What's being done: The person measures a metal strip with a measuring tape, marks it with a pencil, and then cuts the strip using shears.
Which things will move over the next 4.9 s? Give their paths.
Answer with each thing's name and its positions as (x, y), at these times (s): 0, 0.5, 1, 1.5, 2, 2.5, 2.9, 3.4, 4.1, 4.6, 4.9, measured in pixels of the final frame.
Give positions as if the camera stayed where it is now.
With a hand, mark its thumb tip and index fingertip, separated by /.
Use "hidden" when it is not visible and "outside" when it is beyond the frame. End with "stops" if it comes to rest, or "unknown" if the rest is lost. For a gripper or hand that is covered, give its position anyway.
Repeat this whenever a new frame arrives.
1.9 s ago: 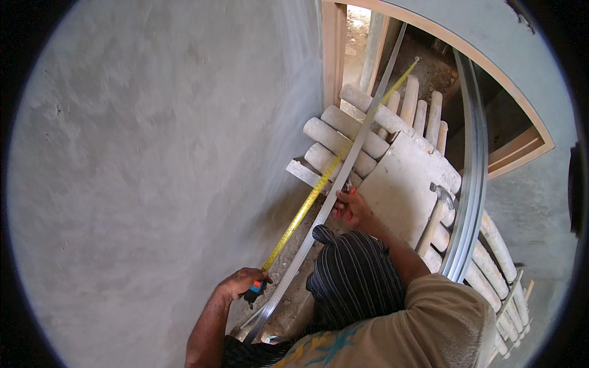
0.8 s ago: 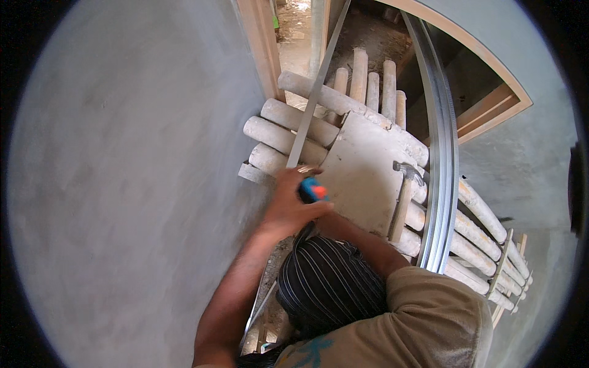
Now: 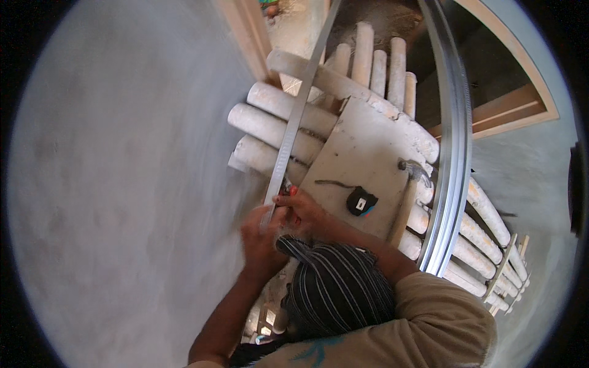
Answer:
red-handled metal shears: (292, 193) (275, 188) (305, 177) (405, 162) (413, 175) (381, 178) (362, 166) (352, 163) (394, 164) (231, 249) (223, 319)
claw hammer with wooden handle: (408, 195) (408, 195) (408, 195) (408, 195) (401, 187) (344, 172) (324, 173) (303, 181) (329, 232) stops
long silver metal strip: (273, 193) (237, 249) (213, 292) (215, 268) (216, 265) (219, 267) (215, 272) (216, 271) (214, 284) (209, 296) (209, 296)
left hand: (299, 239)/(284, 208) (227, 306)/(212, 297) (217, 307)/(206, 295) (211, 315)/(203, 303) (211, 314)/(201, 304) (214, 313)/(204, 303) (213, 314)/(205, 303) (214, 314)/(206, 303) (214, 311)/(208, 298) (214, 314)/(204, 308) (213, 312)/(202, 307)
right hand: (277, 196)/(271, 192) (264, 178)/(255, 177) (297, 166)/(297, 170) (392, 183)/(403, 184) (404, 192)/(405, 190) (381, 194)/(381, 161) (377, 178)/(362, 147) (370, 175)/(350, 146) (387, 176)/(390, 167) (222, 268)/(219, 225) (225, 337)/(236, 328)

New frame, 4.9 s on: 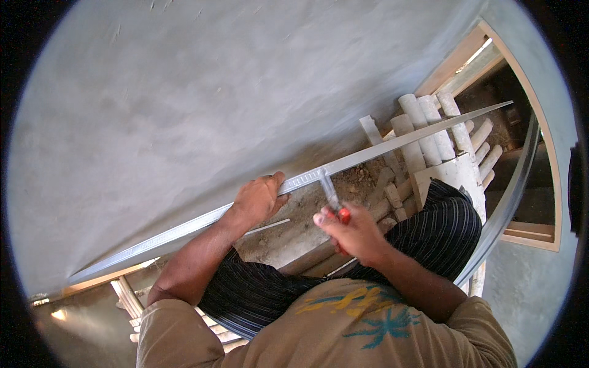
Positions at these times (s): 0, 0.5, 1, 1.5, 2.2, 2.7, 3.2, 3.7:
red-handled metal shears: (335, 202) (313, 216) (311, 217) (311, 218) (315, 219) (317, 223) (315, 216) (317, 214)
right hand: (317, 221)/(327, 222) (307, 227)/(313, 226) (305, 229)/(311, 225) (305, 229)/(312, 224) (309, 227)/(315, 227) (311, 235)/(316, 226) (308, 225)/(315, 220) (309, 225)/(316, 220)

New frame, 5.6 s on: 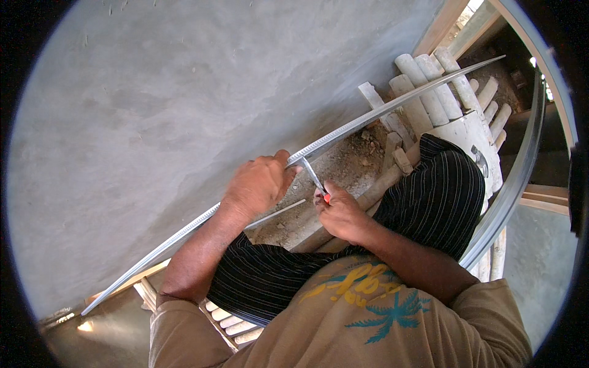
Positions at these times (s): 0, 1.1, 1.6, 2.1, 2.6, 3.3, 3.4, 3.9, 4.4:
red-handled metal shears: (320, 188) (325, 189) (323, 191) (327, 193) (325, 203) (323, 185) (323, 185) (324, 187) (328, 189)
right hand: (317, 205)/(318, 196) (321, 202)/(324, 202) (314, 199)/(325, 206) (317, 202)/(326, 204) (318, 213)/(327, 207) (318, 199)/(325, 188) (318, 198)/(325, 188) (317, 198)/(326, 193) (318, 198)/(325, 197)

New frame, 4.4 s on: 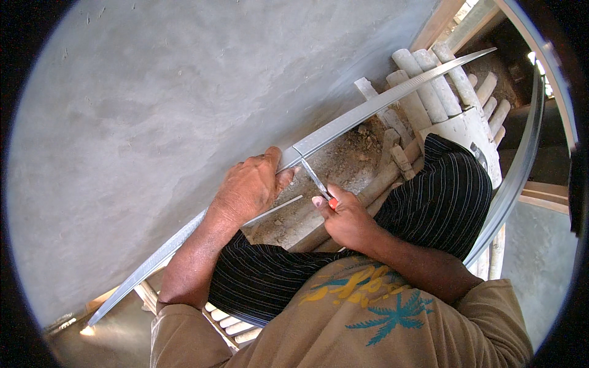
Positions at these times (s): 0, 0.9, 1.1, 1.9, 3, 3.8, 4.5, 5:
red-handled metal shears: (324, 191) (322, 190) (318, 188) (312, 189) (319, 189) (330, 180) (367, 175) (403, 200)
long silver metal strip: (299, 151) (292, 147) (293, 150) (294, 153) (298, 148) (318, 154) (366, 134) (406, 160)
left hand: (293, 171)/(270, 166) (284, 162)/(272, 158) (286, 168)/(268, 170) (286, 172)/(272, 172) (287, 171)/(274, 168) (304, 181)/(294, 164) (327, 187)/(308, 166) (383, 210)/(362, 194)
right hand: (313, 201)/(321, 199) (312, 201)/(322, 195) (311, 201)/(321, 195) (304, 202)/(315, 196) (312, 202)/(318, 198) (317, 195)/(328, 187) (345, 196)/(353, 187) (390, 220)/(386, 206)

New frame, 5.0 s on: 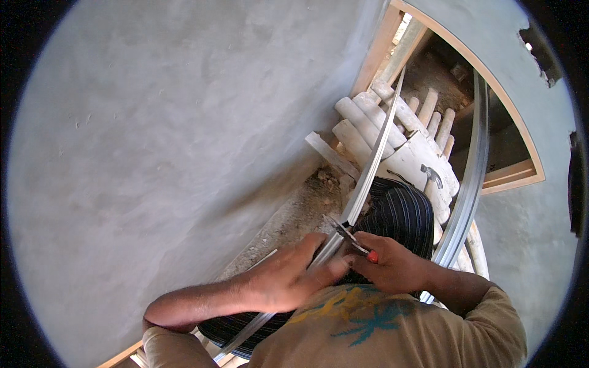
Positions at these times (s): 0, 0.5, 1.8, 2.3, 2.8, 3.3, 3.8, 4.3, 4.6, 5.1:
red-handled metal shears: (356, 244) (390, 246) (430, 157) (415, 144) (419, 123) (420, 123) (440, 125) (444, 126) (444, 123) (433, 123)
long silver metal strip: (352, 213) (395, 174) (399, 147) (408, 131) (409, 125) (417, 129) (423, 132) (422, 133) (428, 134) (413, 135)
shorter silver metal strip: hidden hidden (298, 262) (286, 234) (208, 280) (85, 337) hidden (130, 323) (193, 301) (204, 302)
left hand: (339, 257)/(323, 246) (395, 162)/(404, 183) (384, 162)/(393, 179) (357, 175)/(366, 196) (294, 189)/(310, 226) (122, 313)/(127, 307) unknown
right hand: (348, 261)/(345, 251) (375, 271)/(378, 262) (419, 178)/(410, 149) (404, 163)/(401, 147) (402, 135)/(402, 126) (420, 141)/(417, 127) (424, 135)/(423, 123) (420, 141)/(418, 128) (428, 144)/(423, 123) (419, 142)/(415, 129)

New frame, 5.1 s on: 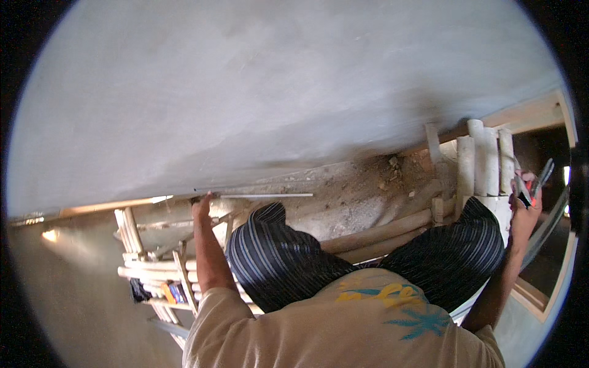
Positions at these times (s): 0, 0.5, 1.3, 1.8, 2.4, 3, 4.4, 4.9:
red-handled metal shears: (537, 189) (508, 165) (499, 152) (534, 172) hidden hidden (515, 239) hidden
long silver metal strip: (520, 184) (498, 160) (505, 155) (544, 168) hidden hidden hidden hidden
shorter silver metal strip: (235, 191) (347, 202) (347, 202) (347, 202) (347, 202) hidden hidden hidden
left hand: (211, 189)/(205, 196) (277, 171)/(275, 166) (377, 133)/(384, 110) unknown
right hand: (519, 193)/(524, 181) (495, 165)/(503, 158) (489, 161)/(496, 151) (528, 181)/(530, 164) unknown

